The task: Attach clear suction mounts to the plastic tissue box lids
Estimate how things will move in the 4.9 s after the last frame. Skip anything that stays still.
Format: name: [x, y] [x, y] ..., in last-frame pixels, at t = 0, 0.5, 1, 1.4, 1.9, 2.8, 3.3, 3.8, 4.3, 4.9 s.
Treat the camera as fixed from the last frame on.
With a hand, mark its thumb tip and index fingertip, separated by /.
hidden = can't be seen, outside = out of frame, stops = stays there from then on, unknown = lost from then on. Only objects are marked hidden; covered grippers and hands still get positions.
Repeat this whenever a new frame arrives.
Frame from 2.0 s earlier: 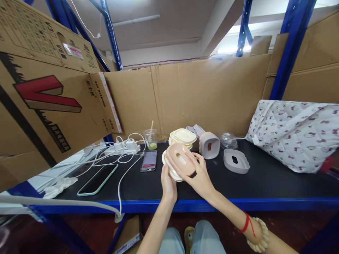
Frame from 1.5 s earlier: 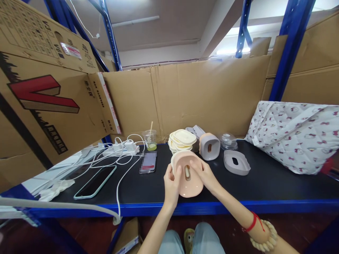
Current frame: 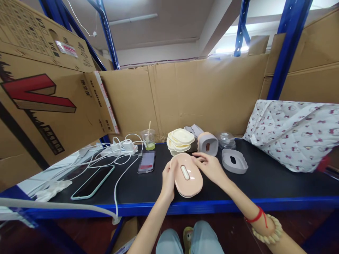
grey oval slotted shell: [234, 161] [235, 158] [236, 161] [236, 163] [249, 158] stops
clear cover with sticker: [226, 138] [226, 138] [226, 138] [226, 138] [226, 138] [221, 139] [212, 132] [181, 169] stops
left hand: [178, 160]/[177, 160] [174, 173]/[165, 163] [183, 177]/[184, 173] [189, 190]/[183, 174] [183, 191]/[181, 168] [182, 187]/[177, 164] [183, 187]/[170, 158] [183, 189]/[168, 157] stops
right hand: [192, 156]/[192, 155] [223, 160]/[237, 153] unknown

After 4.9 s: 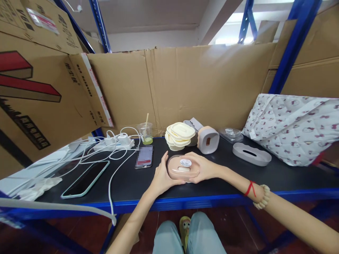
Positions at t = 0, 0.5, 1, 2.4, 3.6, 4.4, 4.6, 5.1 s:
pink oval slotted shell: [183, 169] [251, 125] [235, 131] [243, 137] stops
clear cover with sticker: [183, 166] [252, 123] [235, 129] [242, 134] stops
grey oval slotted shell: [209, 141] [209, 141] [209, 141] [213, 158] [184, 138] [196, 164] [192, 169] [186, 176]
cream oval plastic base: [182, 131] [182, 131] [182, 131] [182, 131] [171, 134] [195, 163] [190, 167] [184, 174]
left hand: [184, 183]/[166, 152] [189, 172]/[195, 165] [250, 185]/[252, 180] unknown
right hand: [190, 184]/[177, 159] [245, 129]/[256, 119] [233, 125]/[233, 128] [218, 171]/[208, 151] [180, 153]/[188, 130] [198, 147]/[191, 155] [209, 147]/[208, 143] [217, 134]/[224, 125]

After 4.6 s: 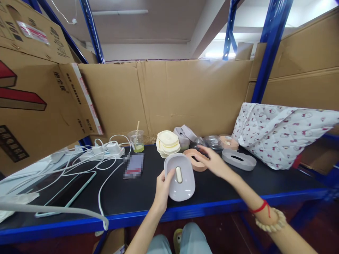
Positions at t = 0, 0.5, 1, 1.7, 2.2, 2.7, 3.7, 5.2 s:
grey oval slotted shell: [180, 176] [174, 184] [171, 174] [178, 181] [203, 155] [228, 135] [224, 133] [224, 133]
cream oval plastic base: [179, 174] [173, 182] [172, 173] [180, 177] [201, 153] hidden hidden hidden
clear cover with sticker: [213, 142] [214, 142] [195, 154] [180, 174] [204, 151] [228, 133] [224, 132] [224, 132]
grey oval slotted shell: [189, 133] [189, 133] [189, 133] [189, 133] [189, 133] [189, 133] [177, 135] [188, 141]
cream oval plastic base: [167, 138] [167, 138] [167, 138] [167, 138] [167, 138] [168, 137] [174, 135] [186, 142]
clear cover with sticker: hidden hidden [214, 142] [214, 142] [214, 142] [214, 142] [214, 142] [197, 129]
left hand: [175, 169]/[175, 170] [165, 172]/[169, 171] [159, 170]/[163, 164] [175, 176]/[169, 167] [189, 165]/[186, 153] [166, 136]/[160, 135] [169, 132]/[167, 130] [179, 136]/[181, 133]
right hand: [197, 154]/[197, 149] [207, 140]/[213, 132] [192, 155]/[191, 144] [183, 190]/[178, 167] [205, 161]/[204, 143] [221, 135]/[224, 129] [180, 150]/[176, 145] [197, 134]/[197, 127]

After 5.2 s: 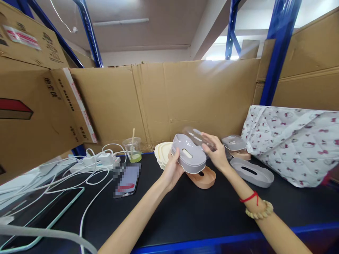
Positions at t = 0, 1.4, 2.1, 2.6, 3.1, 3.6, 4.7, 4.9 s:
grey oval slotted shell: [189, 153] [182, 151] [215, 126] [239, 137] stops
clear cover with sticker: [199, 139] [183, 146] [215, 123] [240, 134] stops
grey oval slotted shell: [183, 142] [183, 142] [183, 142] [183, 142] [182, 143] [175, 138] [184, 167] [180, 157]
cream oval plastic base: [165, 152] [165, 152] [165, 152] [165, 152] [160, 150] [162, 147] [184, 165] [179, 155]
left hand: [178, 147]/[181, 143] [168, 145]/[179, 141] [176, 145]/[179, 139] [159, 154]/[159, 154] [152, 150]/[151, 150] [155, 142]/[153, 144] [184, 156]/[184, 154] [176, 149]/[176, 147]
right hand: [200, 144]/[200, 135] [186, 156]/[185, 144] [208, 136]/[216, 121] [210, 136]/[213, 127] [183, 152]/[183, 146] [179, 149]/[177, 144] [183, 141]/[190, 152] [187, 138]/[188, 141]

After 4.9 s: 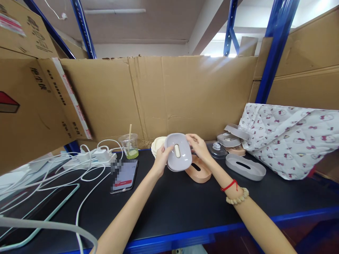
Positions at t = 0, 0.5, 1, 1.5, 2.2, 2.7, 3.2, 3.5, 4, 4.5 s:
grey oval slotted shell: [178, 152] [181, 152] [180, 148] [177, 147] [174, 146] [176, 147] [172, 146] stops
cream oval plastic base: [177, 150] [180, 152] [177, 148] [174, 148] [172, 146] stops
clear cover with sticker: hidden [200, 146] [200, 147] [197, 144] [196, 128] [177, 142] [172, 141] stops
left hand: [174, 145]/[174, 143] [172, 147]/[166, 137] [168, 139]/[166, 135] [167, 140]/[165, 134] [166, 138]/[162, 133] [166, 138]/[161, 132] [166, 140]/[154, 134] [167, 140]/[159, 134] [169, 141]/[164, 136] [170, 141]/[153, 134]
right hand: [185, 134]/[185, 137] [194, 144]/[197, 141] [189, 152]/[192, 140] [191, 154]/[192, 141] [194, 134]/[198, 126] [179, 150]/[179, 137] [175, 156]/[176, 138] [174, 155]/[175, 137] [176, 155]/[174, 139] [175, 159]/[174, 137]

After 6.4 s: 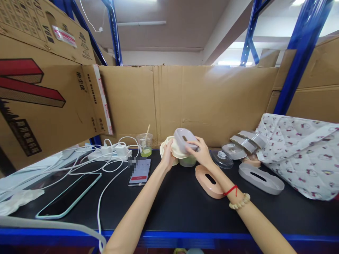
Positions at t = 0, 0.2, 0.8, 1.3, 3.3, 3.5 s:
grey oval slotted shell: [186, 140] [180, 144] [188, 158] [190, 156] [187, 149] [187, 149]
cream oval plastic base: [176, 148] [170, 145] [189, 156] [189, 154] [186, 149] [186, 149]
left hand: [175, 140]/[173, 140] [179, 143]/[174, 140] [190, 145]/[185, 149] [192, 146]/[185, 143] [182, 140]/[178, 137] [182, 141]/[178, 137]
right hand: [183, 148]/[185, 145] [181, 151]/[184, 140] [193, 141]/[191, 150] [195, 143]/[191, 138] [189, 153]/[188, 142] [188, 155]/[187, 143]

